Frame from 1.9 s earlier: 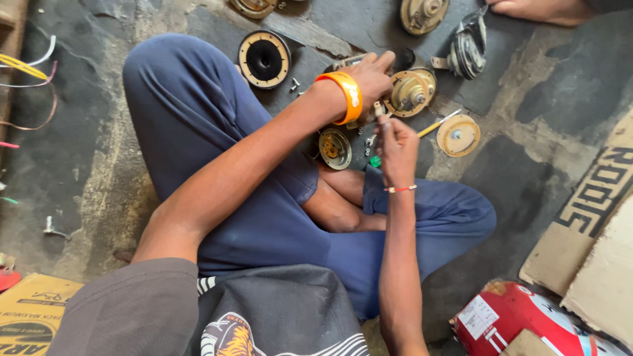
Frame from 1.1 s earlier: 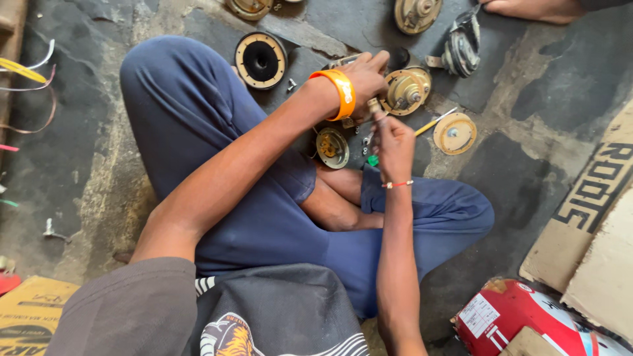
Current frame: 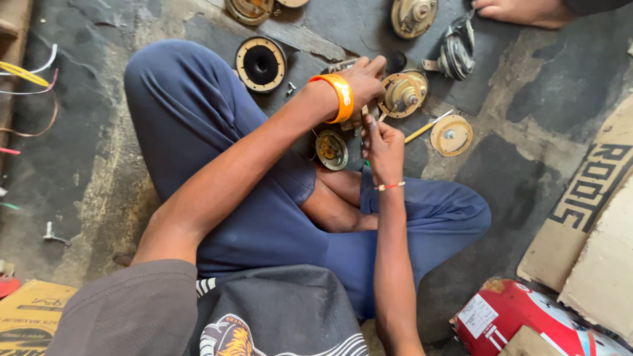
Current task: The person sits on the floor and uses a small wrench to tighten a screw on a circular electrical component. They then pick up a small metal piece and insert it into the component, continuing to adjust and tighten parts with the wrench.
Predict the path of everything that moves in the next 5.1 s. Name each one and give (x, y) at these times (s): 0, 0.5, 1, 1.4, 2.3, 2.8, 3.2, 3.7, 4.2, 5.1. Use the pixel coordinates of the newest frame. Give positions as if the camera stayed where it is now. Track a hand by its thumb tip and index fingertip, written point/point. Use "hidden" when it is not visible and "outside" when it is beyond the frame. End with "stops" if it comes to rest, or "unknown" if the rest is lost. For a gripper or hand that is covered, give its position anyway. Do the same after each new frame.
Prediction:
flat metal strip with holes: (366, 115) (365, 116) (385, 112) (436, 121) (408, 146) (396, 147) (400, 145) (397, 136) (371, 126) (364, 123)
left hand: (363, 113)/(378, 102) (360, 122)/(379, 103) (350, 123)/(377, 105) (352, 124)/(381, 102) (355, 120)/(378, 106) (353, 122)/(379, 106) (356, 120)/(378, 105) (354, 119)/(375, 105) (360, 121)/(381, 107) (351, 121)/(373, 108)
right hand: (366, 119)/(360, 138) (368, 120)/(360, 139) (382, 118)/(372, 133) (436, 127)/(428, 117) (405, 152)/(410, 134) (401, 146)/(406, 139) (405, 142)/(407, 136) (396, 136)/(401, 126) (375, 126)/(374, 132) (368, 123)/(366, 133)

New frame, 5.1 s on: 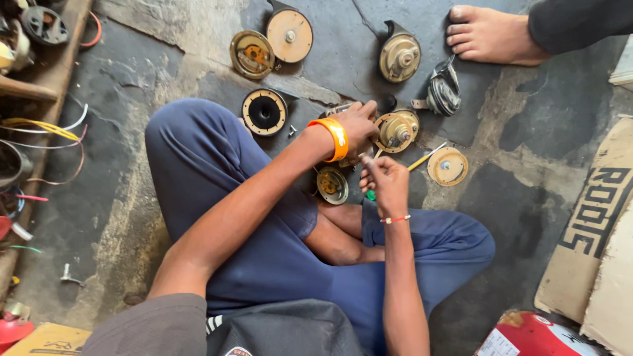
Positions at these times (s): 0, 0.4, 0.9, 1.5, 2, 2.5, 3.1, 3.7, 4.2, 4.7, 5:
flat metal strip with holes: (364, 158) (364, 154) (357, 162) (359, 158) (374, 156) (369, 158) (365, 158) (363, 160) (371, 157) (362, 162) (390, 153)
right hand: (368, 158)/(367, 167) (362, 157)/(361, 168) (367, 160)/(364, 167) (367, 156)/(363, 166) (372, 158)/(374, 159) (370, 159)/(371, 166) (367, 157)/(364, 175) (369, 159)/(365, 176) (370, 158)/(366, 176) (364, 161)/(362, 178) (389, 156)/(380, 169)

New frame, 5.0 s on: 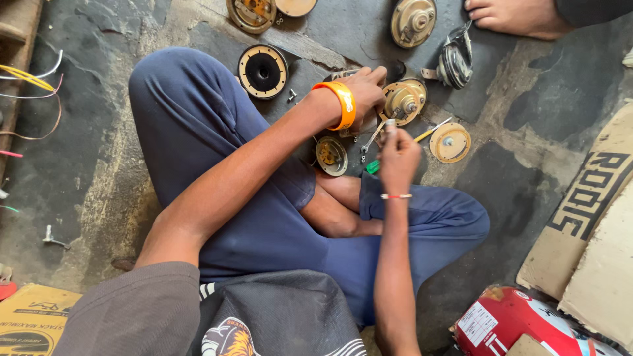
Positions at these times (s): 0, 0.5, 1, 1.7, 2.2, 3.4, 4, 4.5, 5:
flat metal strip with holes: (391, 127) (384, 142) stops
tiny metal contact piece: hidden hidden (350, 160) (394, 140) (376, 124) hidden (376, 118) stops
left hand: (354, 127)/(375, 112) (357, 123)/(376, 112) (365, 116)/(375, 111) (367, 121)/(380, 114) (368, 126)/(383, 112) (362, 127)/(385, 106) (368, 124)/(386, 103) (375, 118)/(396, 97) (364, 129)/(385, 107)
right hand: (389, 129)/(379, 142) (389, 140)/(392, 143) (347, 165)/(347, 154) (396, 139)/(395, 134) (372, 129)/(380, 126) (373, 123)/(382, 124) stops

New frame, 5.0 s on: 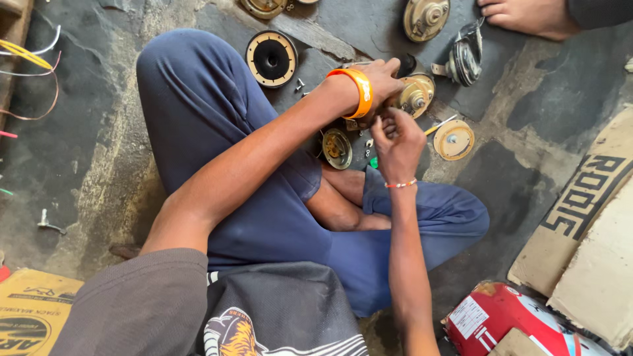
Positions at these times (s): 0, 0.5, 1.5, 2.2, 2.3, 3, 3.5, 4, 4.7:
tiny metal contact piece: (382, 113) (378, 115) (379, 114) (382, 112) (383, 112) (380, 113) (406, 124) (407, 131) (403, 126)
right hand: (378, 118)/(385, 114) (372, 121)/(380, 119) (373, 118)/(382, 114) (378, 120)/(385, 115) (377, 119)/(384, 114) (373, 117)/(380, 117) (410, 125)/(410, 120) (414, 133)/(409, 125) (412, 126)/(405, 120)

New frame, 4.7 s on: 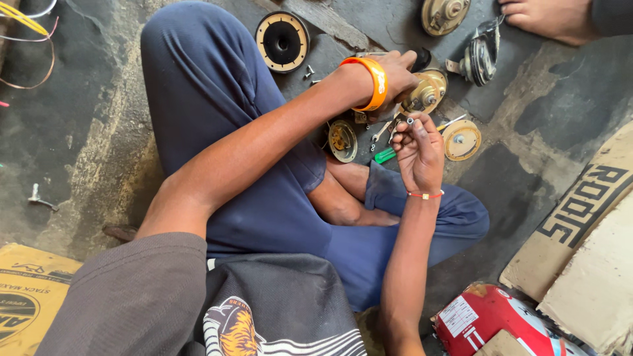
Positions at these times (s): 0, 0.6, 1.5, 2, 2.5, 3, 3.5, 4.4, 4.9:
tiny metal contact piece: (409, 122) (401, 116) (393, 110) hidden hidden hidden hidden (402, 105) (395, 118)
left hand: (372, 114)/(396, 99) (374, 115)/(397, 97) (386, 108)/(405, 95) (386, 109)/(407, 90) (398, 99)/(412, 87) (396, 101)/(414, 84) (380, 109)/(404, 86) (373, 115)/(398, 102) (387, 98)/(396, 96)
right hand: (419, 123)/(412, 116) (410, 118)/(407, 112) (389, 111)/(397, 115) (387, 113)/(397, 119) (386, 109)/(397, 114) (392, 102)/(402, 107) (392, 100)/(402, 106) (393, 110)/(399, 112) (392, 120)/(395, 121)

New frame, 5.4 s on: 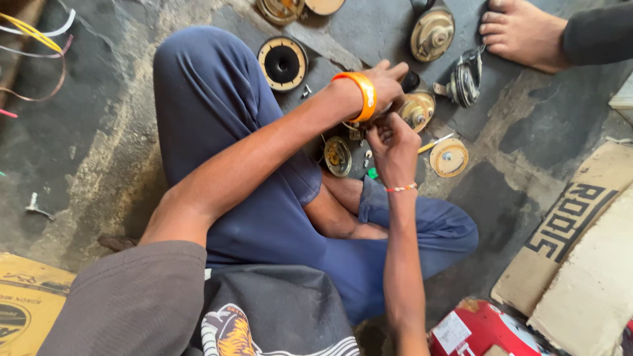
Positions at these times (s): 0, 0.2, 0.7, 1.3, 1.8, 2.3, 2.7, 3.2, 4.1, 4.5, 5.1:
tiny metal contact piece: (377, 122) (377, 120) (381, 119) (383, 117) (385, 116) (388, 116) (385, 118) (389, 115) (386, 121) (384, 122) (389, 119)
right hand: (373, 124)/(384, 128) (375, 124)/(382, 126) (377, 119)/(385, 125) (385, 117)/(393, 123) (378, 120)/(386, 127) (381, 119)/(387, 125) (379, 119)/(386, 126) (383, 116)/(388, 119) (378, 121)/(385, 126) stops

